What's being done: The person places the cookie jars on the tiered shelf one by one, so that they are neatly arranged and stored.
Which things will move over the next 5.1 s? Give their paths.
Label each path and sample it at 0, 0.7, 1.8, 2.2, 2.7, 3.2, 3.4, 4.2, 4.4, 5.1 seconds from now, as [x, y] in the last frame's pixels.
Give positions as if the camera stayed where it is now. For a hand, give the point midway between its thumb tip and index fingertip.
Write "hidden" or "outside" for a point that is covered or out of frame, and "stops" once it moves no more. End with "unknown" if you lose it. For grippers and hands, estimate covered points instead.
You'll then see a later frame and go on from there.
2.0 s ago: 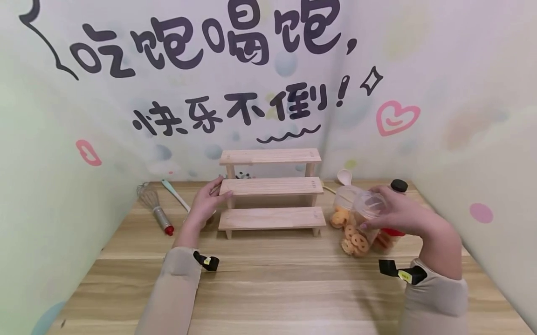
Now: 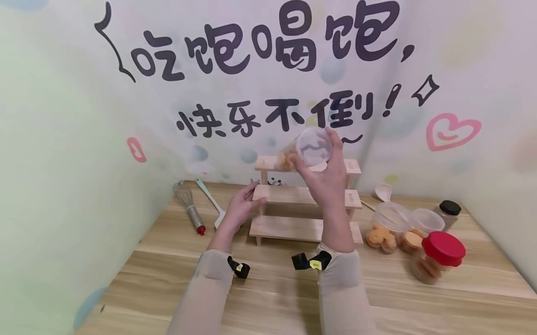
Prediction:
tall clear jar of smiley cookies: [302, 154] [291, 138] stops
red-lidded cookie jar: [435, 259] [435, 259] [435, 259] [435, 259] [435, 259] [440, 256] [438, 257] [439, 255] [442, 255] [456, 251]
right hand: [307, 144] [292, 136] [299, 143] [327, 158] [418, 204] [448, 246] [436, 251] [431, 255] [435, 254] [444, 249]

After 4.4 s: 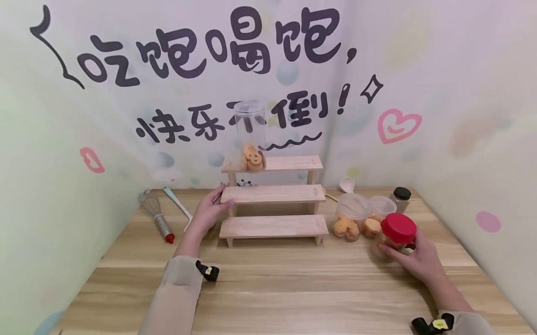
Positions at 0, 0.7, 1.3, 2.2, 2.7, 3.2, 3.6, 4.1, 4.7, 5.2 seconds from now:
red-lidded cookie jar: [394, 237] [404, 232] [360, 174] [303, 155] [297, 157] [296, 155] [294, 151] [293, 149] stops
right hand: [389, 237] [395, 232] [347, 173] [296, 157] [292, 158] [296, 158] [293, 155] [295, 158] stops

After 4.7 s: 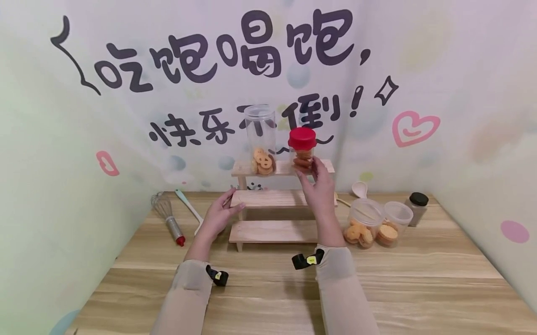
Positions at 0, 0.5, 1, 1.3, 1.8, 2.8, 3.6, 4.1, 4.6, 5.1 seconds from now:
wide clear jar of cookies: [363, 223] [363, 223] [363, 223] [363, 223] [363, 223] [363, 223] [359, 232] [356, 231] [357, 229] [364, 227]
right hand: [303, 163] [303, 164] [304, 166] [305, 164] [310, 148] [338, 193] [359, 222] [352, 234] [354, 233] [355, 229]

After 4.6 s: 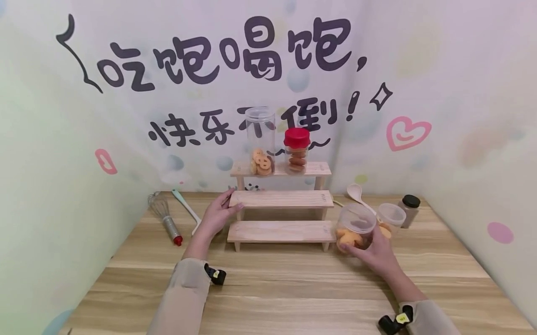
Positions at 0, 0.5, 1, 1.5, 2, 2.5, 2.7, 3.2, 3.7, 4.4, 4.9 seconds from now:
wide clear jar of cookies: [353, 229] [360, 226] [294, 235] [263, 239] [266, 227] [256, 193] [258, 188] [266, 185] [268, 190] [264, 189] [263, 188]
right hand: [349, 233] [351, 229] [291, 239] [261, 241] [261, 230] [252, 197] [255, 192] [263, 189] [264, 193] stops

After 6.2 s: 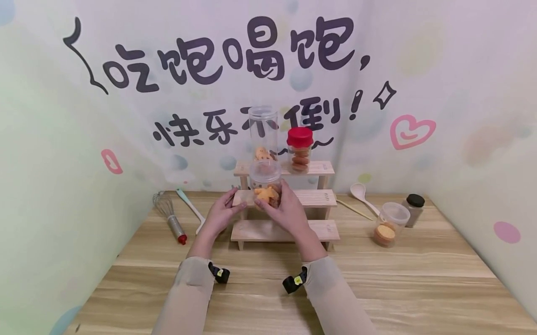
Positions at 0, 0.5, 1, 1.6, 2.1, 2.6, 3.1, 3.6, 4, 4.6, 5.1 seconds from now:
small clear jar of round cookies: [389, 224] [389, 224] [389, 224] [389, 224] [390, 223] [388, 224] [377, 223] [373, 223] [375, 219] [361, 210] [329, 208]
right hand: [264, 192] [269, 185] [294, 192] [347, 202] [389, 212] [386, 219] [369, 227] [366, 233] [366, 227] [349, 218] [323, 211]

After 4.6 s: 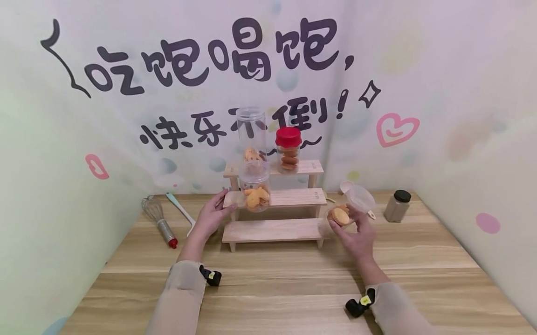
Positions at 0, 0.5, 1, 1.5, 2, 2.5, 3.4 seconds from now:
small clear jar of round cookies: [349, 207] [318, 206] [302, 199] [296, 187] [295, 185] stops
right hand: [339, 216] [312, 209] [301, 206] [295, 197] stops

